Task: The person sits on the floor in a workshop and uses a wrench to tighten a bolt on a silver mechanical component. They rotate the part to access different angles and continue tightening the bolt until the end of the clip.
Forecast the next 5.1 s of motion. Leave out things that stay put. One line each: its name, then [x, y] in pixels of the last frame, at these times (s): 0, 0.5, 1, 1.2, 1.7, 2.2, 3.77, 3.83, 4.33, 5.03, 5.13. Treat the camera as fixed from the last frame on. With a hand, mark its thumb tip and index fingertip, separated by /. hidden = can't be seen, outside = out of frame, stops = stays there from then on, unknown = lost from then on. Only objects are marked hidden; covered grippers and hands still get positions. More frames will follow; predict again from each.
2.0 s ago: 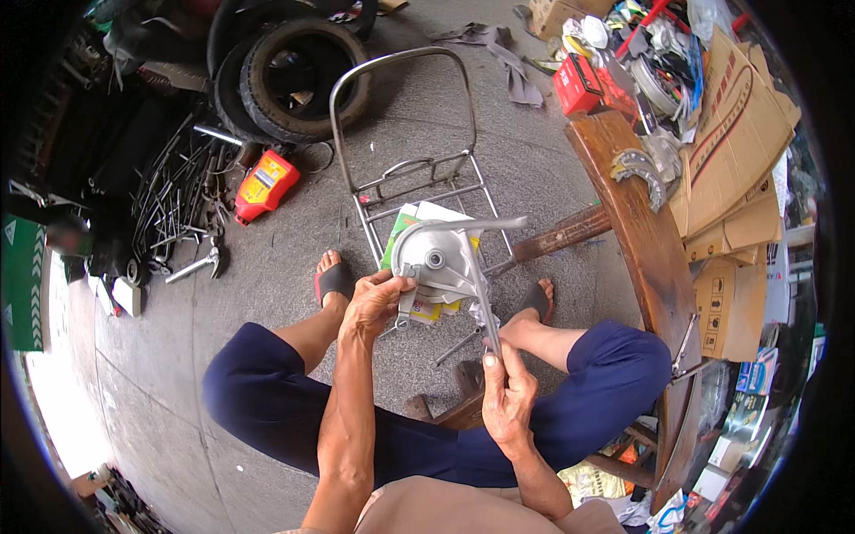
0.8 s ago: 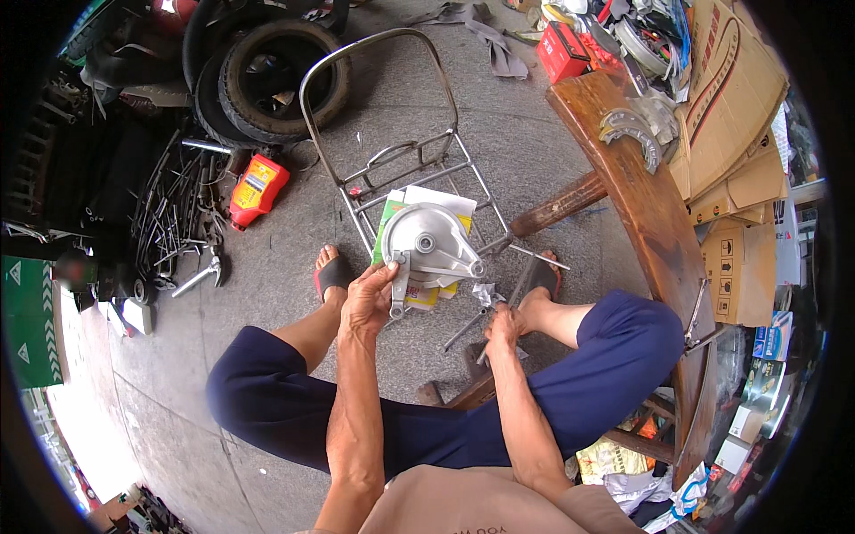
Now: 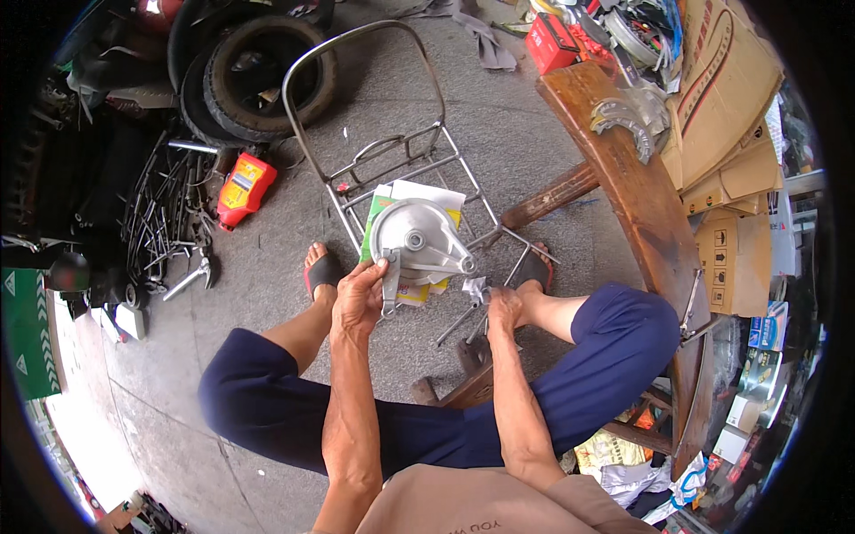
silver drum brake plate with lever arm: [415, 242] [413, 238] [424, 236] [434, 239] [423, 236] [426, 237] stops
small metal bolt: hidden hidden hidden hidden hidden hidden [488, 328] [488, 324] [472, 324] [438, 327] [441, 325]
left hand: [381, 265]/[384, 258] [373, 261]/[356, 244] [384, 261]/[383, 263] [391, 262]/[390, 265] [388, 255]/[392, 261] [382, 253]/[391, 254] [476, 324]/[485, 312] [480, 327]/[489, 314] [467, 326]/[475, 319] [428, 321]/[436, 314] [434, 326]/[443, 317]
right hand: [499, 287]/[493, 293] [450, 253]/[455, 243] [471, 269]/[485, 252] [613, 306]/[617, 297] [681, 350]/[697, 324] [680, 338]/[692, 322] [542, 342]/[551, 327] [490, 336]/[497, 320] [475, 327]/[478, 323] [443, 341]/[453, 333] [448, 331]/[458, 320]

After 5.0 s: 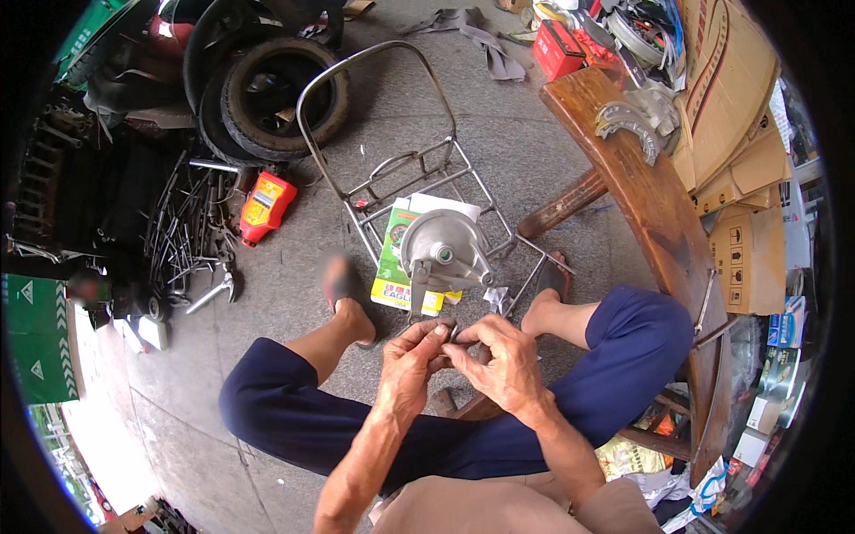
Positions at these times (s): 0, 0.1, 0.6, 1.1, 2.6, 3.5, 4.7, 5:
small metal bolt: [449, 335] [450, 332] [454, 277] [385, 258] [412, 263] stops
small metal nut: [452, 340] [456, 332] [461, 278] [481, 247] [443, 268] stops
left hand: [439, 330]/[447, 323] [444, 334]/[453, 326] [464, 284]/[469, 266] [378, 269]/[386, 254] [404, 269]/[409, 260] [403, 266]/[410, 258] [401, 269]/[396, 261] [407, 267]/[404, 259]
right hand: [453, 349]/[462, 341] [456, 338]/[466, 327] [465, 285]/[466, 284] [487, 248]/[483, 245] [449, 268]/[445, 270] [437, 274]/[441, 260] [443, 265]/[447, 267] [444, 263]/[448, 266]

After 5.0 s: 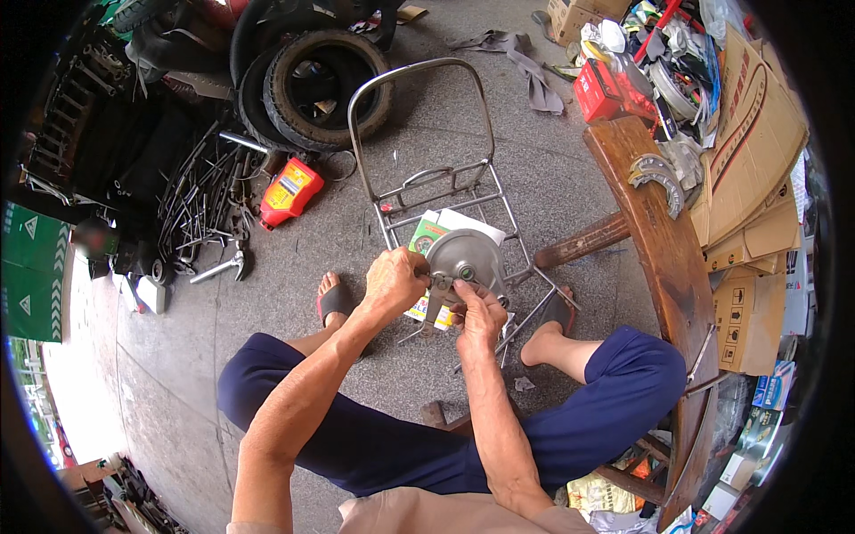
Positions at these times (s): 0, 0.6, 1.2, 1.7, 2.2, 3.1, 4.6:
right hand: [460, 281]/[463, 284] [463, 279]/[468, 283] [455, 280]/[457, 284] [452, 283]/[451, 283] [455, 286]/[451, 287] [450, 284]/[447, 286] [451, 284]/[442, 286]

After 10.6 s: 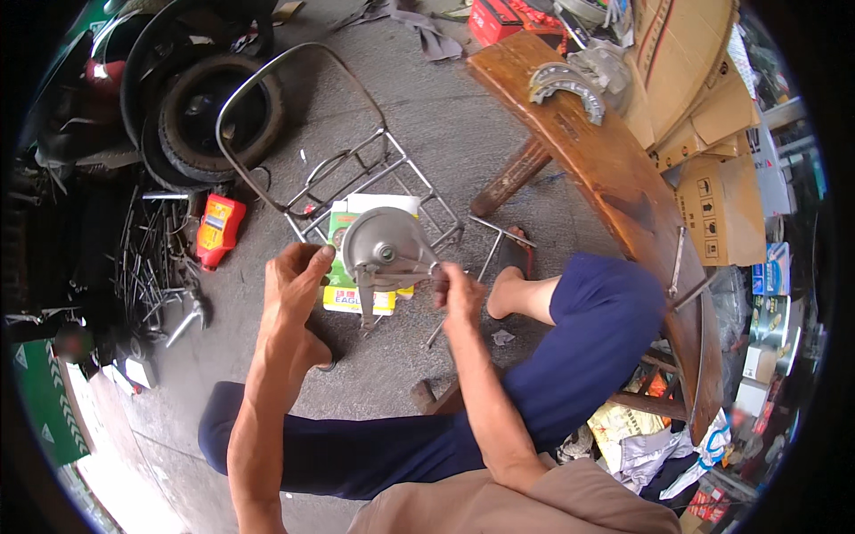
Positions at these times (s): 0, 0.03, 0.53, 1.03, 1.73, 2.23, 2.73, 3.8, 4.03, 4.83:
silver combination wrench: [436, 334] [436, 334] [444, 331] [478, 280] [623, 338] [667, 322] [705, 305] [420, 295] [436, 300] [450, 283]
slim combination wrench: [677, 262] [677, 262] [677, 262] [677, 262] [677, 262] [677, 253] [713, 225] [324, 265] [340, 265] [346, 274]
left hand: [329, 247]/[327, 256] [322, 247]/[322, 255] [248, 275]/[259, 279] [244, 279]/[259, 285] [226, 270]/[243, 275] [268, 270]/[284, 272] [303, 290]/[317, 296] [326, 268]/[333, 258] [338, 278]/[339, 258] [345, 287]/[345, 263]
right hand: [448, 266]/[440, 277] [454, 267]/[447, 278] [447, 318]/[454, 328] [494, 255]/[483, 260] [639, 288]/[611, 299] [676, 275]/[689, 281] [704, 263]/[697, 271] [413, 279]/[402, 278] [450, 252]/[434, 262] [477, 244]/[470, 248]

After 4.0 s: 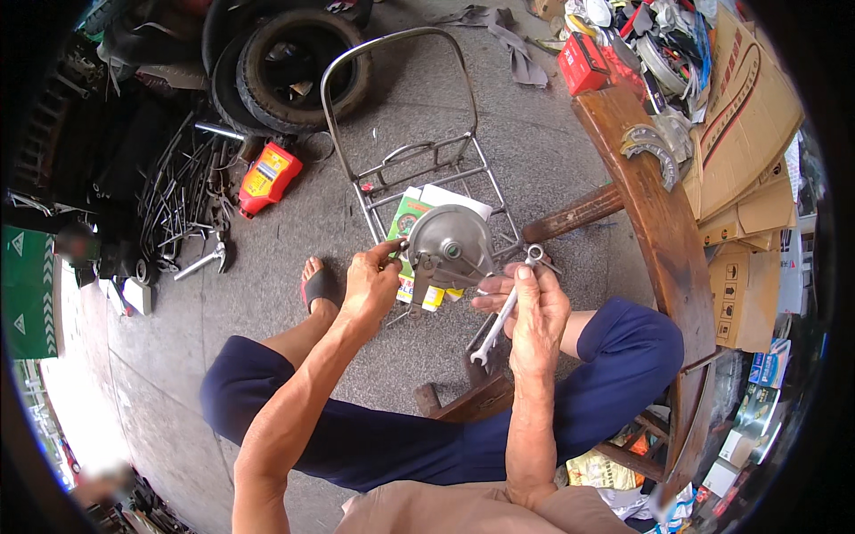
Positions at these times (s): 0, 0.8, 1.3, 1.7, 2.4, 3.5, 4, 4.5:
silver combination wrench: [506, 307] [518, 295] [513, 284] [486, 277] [461, 292] [455, 291] [466, 293] [447, 303]
slim combination wrench: [399, 250] [402, 260] [410, 264] [410, 264] [404, 262] [404, 243] stops
left hand: [397, 262]/[401, 243] [399, 272]/[404, 249] [403, 279]/[411, 255] [405, 273]/[410, 255] [405, 274]/[406, 253] [418, 249]/[403, 258] [421, 246]/[404, 257] [413, 243]/[402, 254]
right hand: [526, 267]/[504, 272] [546, 266]/[535, 268] [540, 270]/[528, 269] [508, 281]/[502, 269] [466, 302]/[467, 293] [455, 312]/[453, 298] [463, 293]/[460, 288] [445, 317]/[444, 298]

